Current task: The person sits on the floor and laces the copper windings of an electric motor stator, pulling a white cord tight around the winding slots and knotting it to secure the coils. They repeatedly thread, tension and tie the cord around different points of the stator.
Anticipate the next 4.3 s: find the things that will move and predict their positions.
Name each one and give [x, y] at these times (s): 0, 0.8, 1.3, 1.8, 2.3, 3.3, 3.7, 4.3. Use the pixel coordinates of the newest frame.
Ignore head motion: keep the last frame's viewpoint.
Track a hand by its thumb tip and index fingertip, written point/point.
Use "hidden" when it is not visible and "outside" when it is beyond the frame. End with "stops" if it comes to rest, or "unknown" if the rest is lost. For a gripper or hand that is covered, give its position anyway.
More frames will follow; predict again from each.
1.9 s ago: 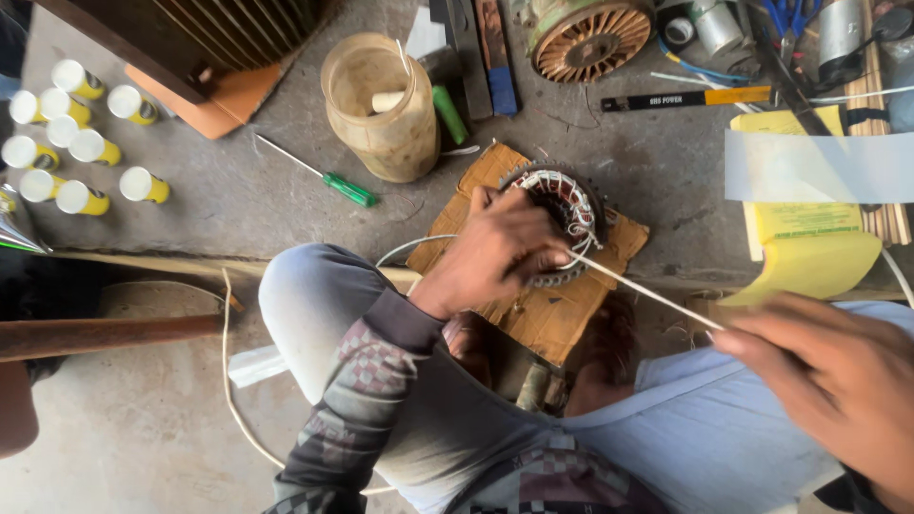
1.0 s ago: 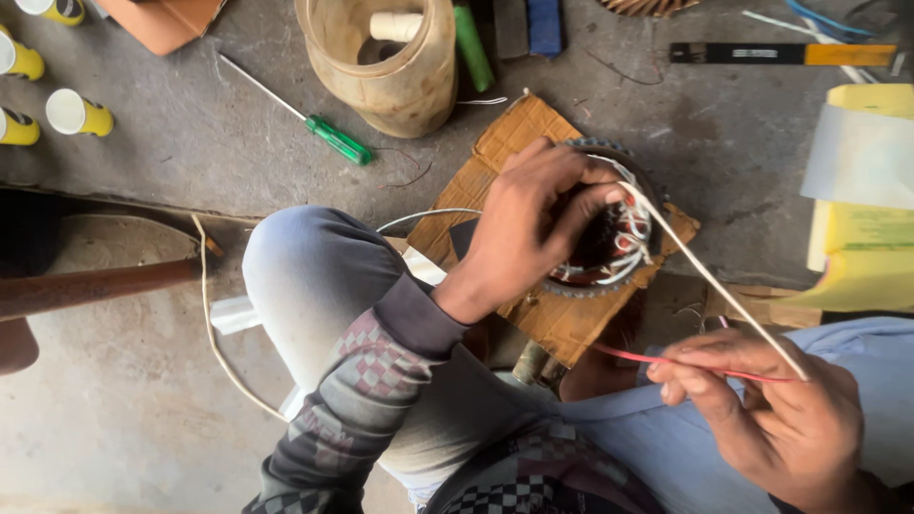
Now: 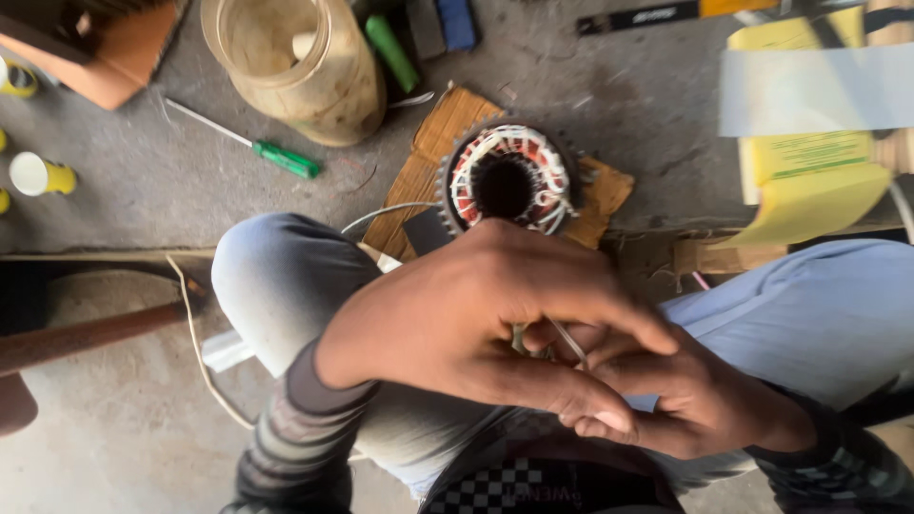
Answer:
white lacing cord: [567, 340] hidden hidden hidden hidden [626, 170] [602, 181] [620, 180]
red wire lacing needle: [692, 316] outside outside outside [786, 296] [659, 267] [620, 269] [650, 279]
left hand: [604, 403]/[648, 341] [775, 210]/[739, 243] [829, 176]/[814, 166] [745, 145]/[791, 107] [657, 187]/[702, 165] [583, 113]/[535, 117] [576, 120]/[538, 125] [575, 114]/[533, 118]
right hand: [585, 435]/[577, 419] [755, 215]/[786, 197] outside outside [823, 235]/[767, 265] [627, 260]/[629, 260] [618, 263]/[621, 257] [636, 273]/[634, 278]

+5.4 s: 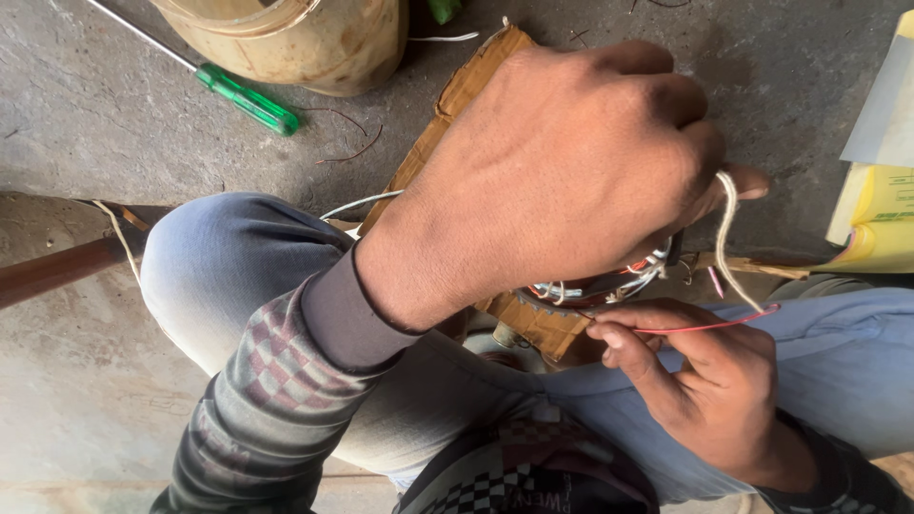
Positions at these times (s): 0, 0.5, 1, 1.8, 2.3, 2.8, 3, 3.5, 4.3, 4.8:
white lacing cord: [723, 250] [697, 290] [559, 373] [559, 302] [557, 283] [600, 233] [623, 274] [593, 326] [570, 268] [609, 259]
red wire lacing needle: [685, 327] [598, 319] [585, 359] hidden hidden outside hidden hidden hidden [649, 401]
left hand: [743, 189]/[658, 160] [718, 209]/[618, 186] [609, 332]/[550, 294] [588, 300]/[546, 274] [569, 287]/[545, 268] [550, 291]/[555, 251] [540, 285]/[555, 248] [555, 291]/[562, 252] [536, 283]/[562, 261] [528, 298]/[539, 254]
right hand: [615, 330]/[612, 308] [607, 337]/[611, 317] [562, 353]/[584, 323] [635, 252]/[597, 219] [617, 154]/[629, 147] outside unknown

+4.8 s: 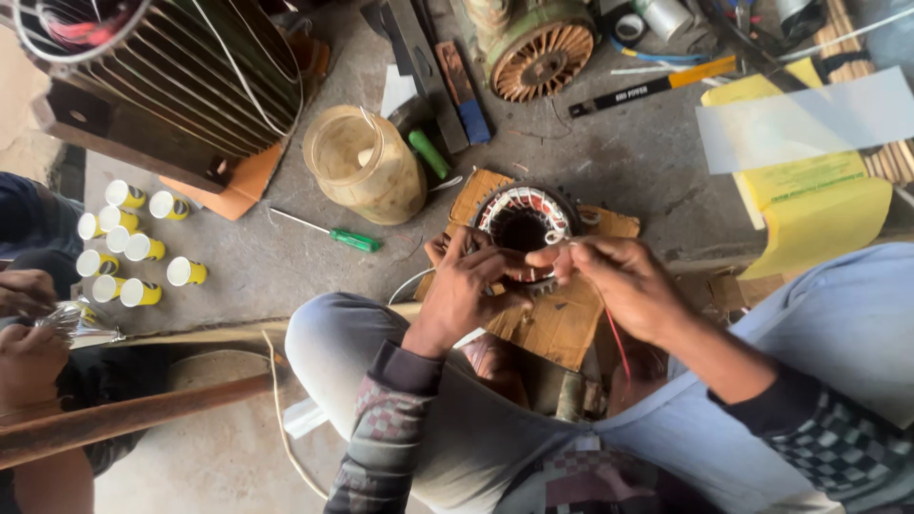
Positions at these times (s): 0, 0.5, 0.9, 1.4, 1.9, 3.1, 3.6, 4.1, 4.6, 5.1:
white lacing cord: [557, 254] [527, 283] [575, 310] [573, 237] [576, 210] [572, 306] [535, 310] [550, 269] [530, 263] [540, 261]
red wire lacing needle: [615, 336] [621, 321] [626, 309] [631, 296] [628, 270] hidden [574, 328] [546, 278] [515, 222] [481, 159]
left hand: [528, 305]/[523, 271] [529, 298]/[524, 270] [547, 295]/[552, 270] [532, 219]/[540, 204] [537, 214]/[540, 194] [512, 256]/[521, 237] [495, 255]/[507, 233] [524, 240]/[522, 220] [536, 260]/[508, 264] [550, 266]/[528, 258]
right hand: [582, 251]/[571, 272] [540, 247]/[563, 275] [599, 349]/[594, 342] [650, 355]/[637, 349] [612, 292]/[606, 288] [578, 320]/[577, 302] [573, 320]/[572, 305] [590, 250]/[599, 254] [538, 238]/[528, 231] [467, 122]/[463, 123]

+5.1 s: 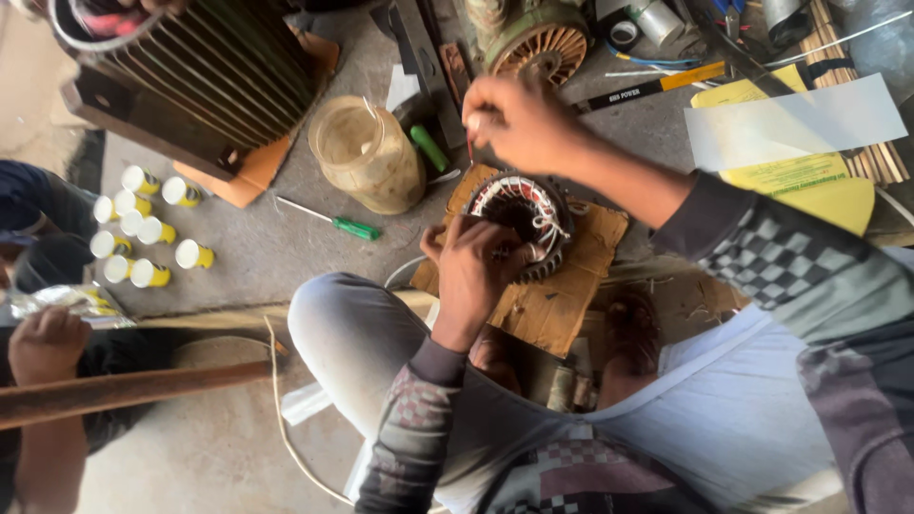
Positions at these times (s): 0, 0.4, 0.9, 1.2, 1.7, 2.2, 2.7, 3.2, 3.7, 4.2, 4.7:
white lacing cord: [526, 246] [517, 223] [547, 229] [534, 240] [540, 225] [543, 237] [526, 244] [517, 252] [526, 238] [535, 234] [535, 234]
left hand: [537, 253]/[516, 245] [520, 265]/[523, 248] [522, 265]/[524, 249] [524, 267]/[524, 251] [520, 279]/[522, 247] [521, 277]/[525, 247] [525, 280]/[525, 246] [529, 292]/[522, 252] [526, 304]/[513, 283] [539, 456]/[537, 454] [431, 205]/[456, 183]
right hand: [459, 112]/[456, 113] [481, 97]/[485, 108] [562, 288]/[561, 271] [542, 268]/[548, 240] [547, 256]/[552, 250] [558, 261]/[563, 248] [527, 235]/[520, 235] [522, 214]/[537, 249] [549, 312]/[546, 303] [586, 206]/[581, 195] [558, 163]/[511, 156]

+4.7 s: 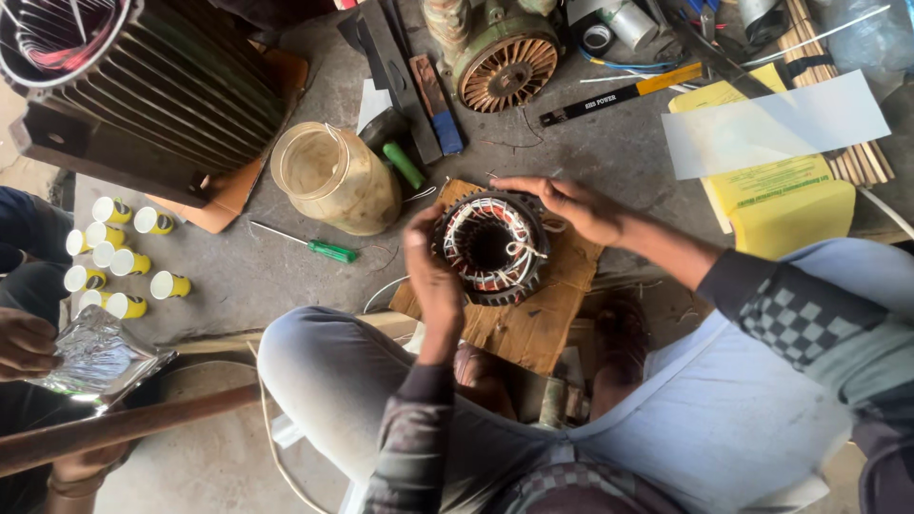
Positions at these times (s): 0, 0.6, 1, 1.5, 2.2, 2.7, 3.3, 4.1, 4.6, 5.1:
white lacing cord: [523, 254] [523, 254] [523, 254] [494, 278] [492, 303] [497, 289] [495, 279] [478, 289] stops
brown cardboard sheet: [503, 307] [508, 298] [498, 286] stops
left hand: [402, 231]/[428, 205] [512, 172]/[510, 171] [475, 231]/[455, 218] [505, 299]/[493, 293] [486, 353]/[475, 359] [514, 352]/[507, 347] [481, 297]/[471, 289] [474, 295]/[464, 288] stops
right hand: [529, 185]/[484, 175] [519, 338]/[559, 248] [593, 337]/[598, 262] [580, 306]/[573, 236] [585, 320]/[573, 251] [551, 329]/[527, 276] [530, 270]/[531, 254] [522, 287]/[522, 275] [536, 276]/[541, 272] [518, 291]/[522, 281]

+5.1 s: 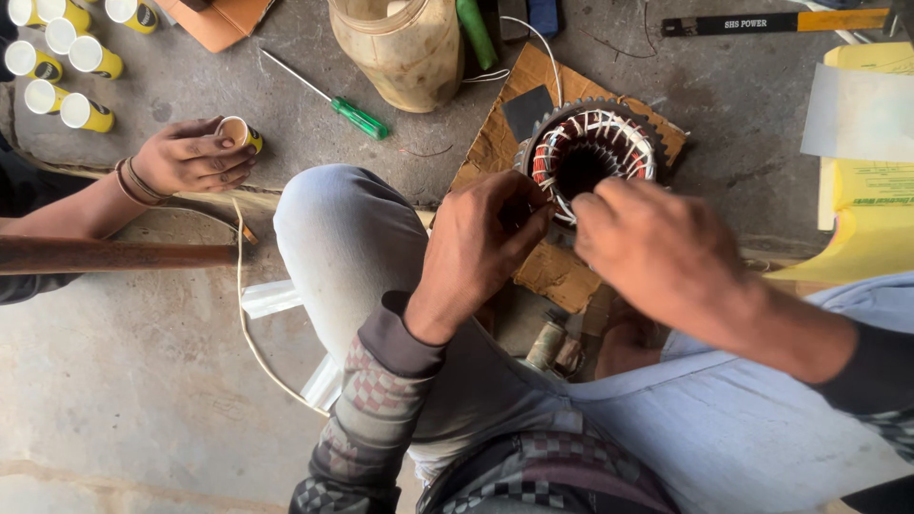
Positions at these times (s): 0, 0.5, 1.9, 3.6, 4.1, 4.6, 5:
white lacing cord: [564, 211] [588, 219] [591, 219] [604, 236] [614, 203] [601, 206] [587, 215]
left hand: [545, 217]/[535, 199] [534, 225]/[525, 208] [562, 228]/[548, 234] outside [591, 181]/[562, 179] [569, 198]/[562, 189] [552, 197]/[540, 203]
right hand: [588, 228]/[598, 218] [614, 246]/[628, 224] [604, 233]/[610, 215] [641, 244]/[635, 217] [644, 214]/[643, 197] [633, 212]/[631, 194] [615, 225]/[616, 206]

